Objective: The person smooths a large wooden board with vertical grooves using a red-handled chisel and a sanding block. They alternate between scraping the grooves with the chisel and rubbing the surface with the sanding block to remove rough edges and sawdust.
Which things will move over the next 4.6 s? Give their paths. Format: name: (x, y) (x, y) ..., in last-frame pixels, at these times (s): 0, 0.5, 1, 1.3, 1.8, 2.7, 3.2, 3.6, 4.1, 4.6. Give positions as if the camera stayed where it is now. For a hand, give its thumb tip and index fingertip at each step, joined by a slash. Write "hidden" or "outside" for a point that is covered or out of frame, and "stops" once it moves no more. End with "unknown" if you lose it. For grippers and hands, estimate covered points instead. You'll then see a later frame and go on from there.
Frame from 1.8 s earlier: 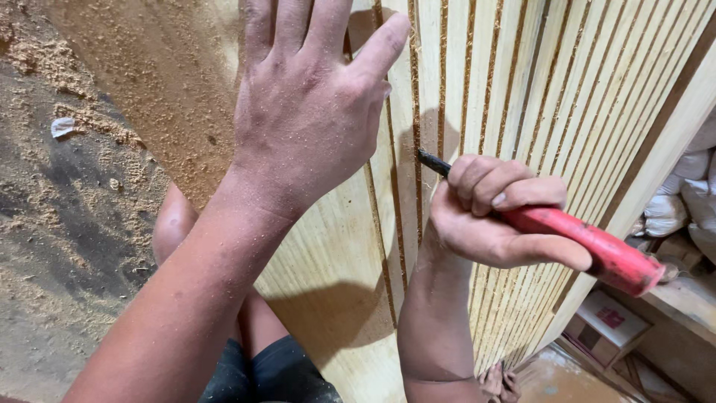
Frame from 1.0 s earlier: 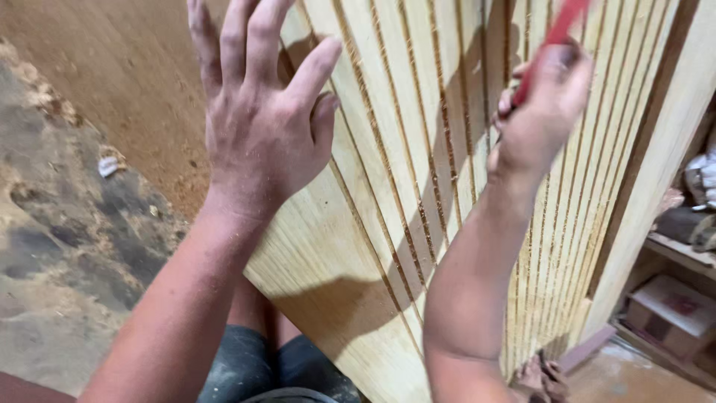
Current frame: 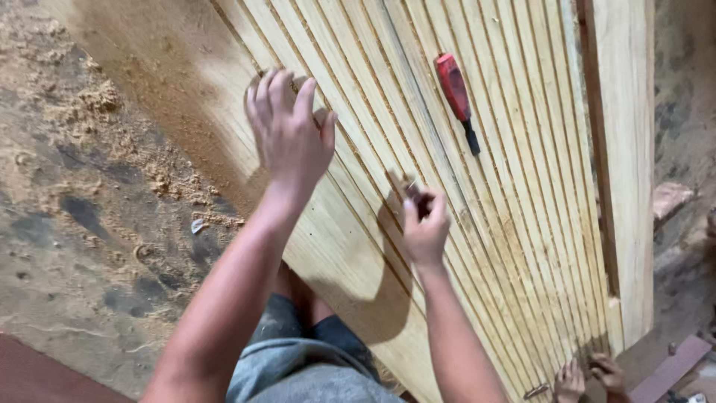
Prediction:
small brown sanding block: (405, 189) (398, 206) (373, 185) (373, 189) (378, 198) (375, 195) (372, 185) (375, 189) (366, 168) (360, 169)
left hand: (328, 112)/(312, 94) (245, 77)/(230, 67) (240, 77)/(191, 36) (240, 72)/(195, 36) (244, 71)/(201, 40) (245, 75)/(200, 37) stops
right hand: (409, 202)/(419, 195) (393, 214)/(396, 206) (362, 184)/(366, 187) (364, 193)/(369, 198) (368, 190)/(371, 198) (365, 190)/(366, 198) (364, 183)/(365, 191) (368, 186)/(369, 195) (363, 177)/(364, 187) (353, 170)/(356, 175)

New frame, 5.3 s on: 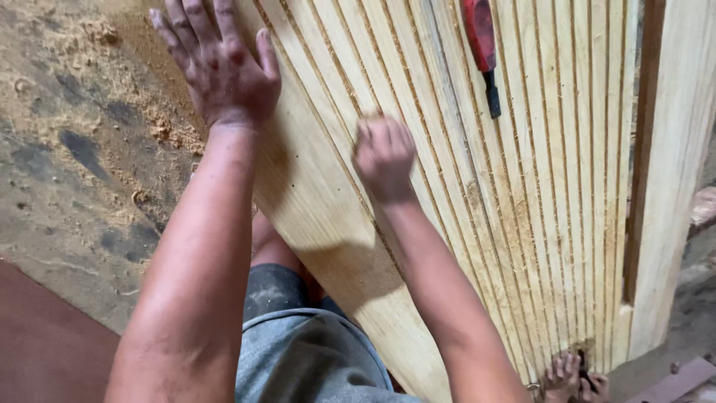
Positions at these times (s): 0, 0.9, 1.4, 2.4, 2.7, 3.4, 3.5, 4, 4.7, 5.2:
small brown sanding block: (373, 122) (368, 103) (379, 137) (381, 139) (386, 153) (358, 73) (370, 119) (383, 141) (366, 99) (374, 120)
left hand: (262, 26)/outside (259, 19)/outside (261, 21)/outside (262, 14)/outside (259, 12)/outside (261, 19)/outside (260, 14)/outside (258, 14)/outside stops
right hand: (367, 123)/(371, 130) (365, 121)/(369, 128) (374, 137)/(376, 143) (373, 133)/(373, 137) (376, 141)/(379, 148) (350, 90)/(355, 96) (365, 117)/(368, 117) (372, 133)/(376, 140) (361, 113)/(363, 124) (367, 121)/(369, 124)

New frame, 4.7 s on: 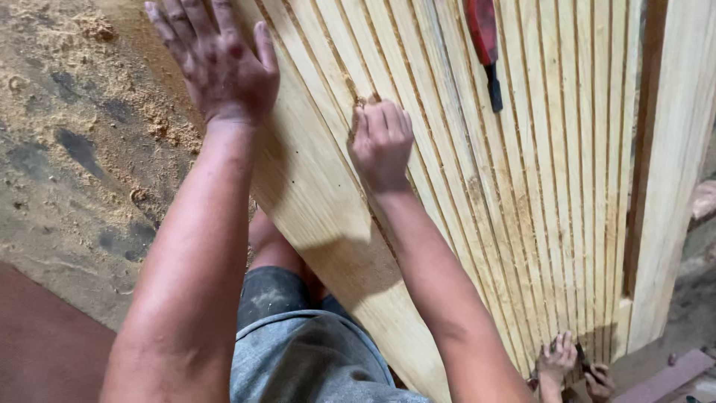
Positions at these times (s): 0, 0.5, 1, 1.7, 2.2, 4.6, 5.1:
small brown sanding block: (368, 105) (376, 126) (387, 147) (397, 168) (421, 201) (393, 161) (403, 183)
right hand: (363, 119)/(365, 130) (369, 126)/(371, 130) (382, 150)/(381, 149) (388, 161)/(388, 166) (407, 190)/(405, 192) (393, 174)/(395, 164) (398, 181)/(399, 174)

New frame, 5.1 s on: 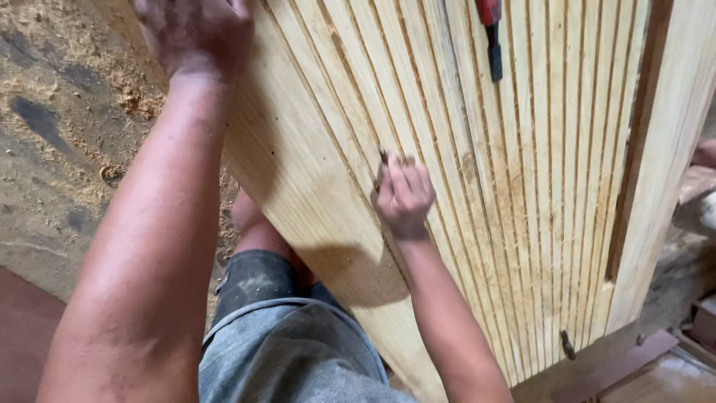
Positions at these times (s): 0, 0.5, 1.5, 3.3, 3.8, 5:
small brown sanding block: (393, 161) (376, 137) (440, 177) (375, 122) (369, 115) (397, 71)
right hand: (387, 159)/(389, 152) (377, 151)/(399, 135) (433, 178)/(436, 180) (367, 122)/(370, 128) (358, 109)/(362, 116) (399, 67)/(398, 80)

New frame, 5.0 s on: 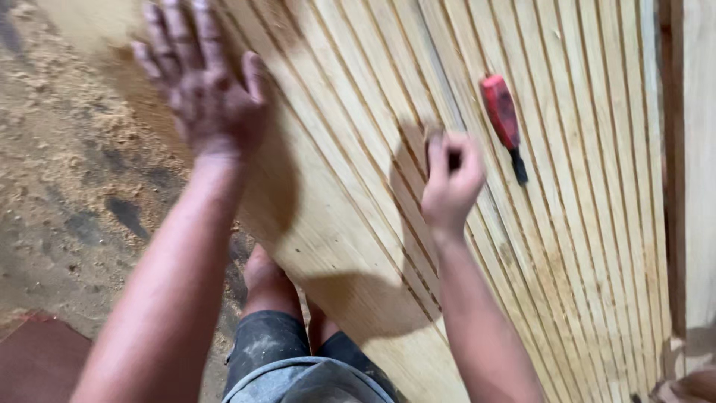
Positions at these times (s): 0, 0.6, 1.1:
small brown sanding block: (436, 140) (425, 215) (410, 196)
right hand: (439, 135)/(439, 149) (414, 216)/(421, 212) (405, 208)/(408, 208)

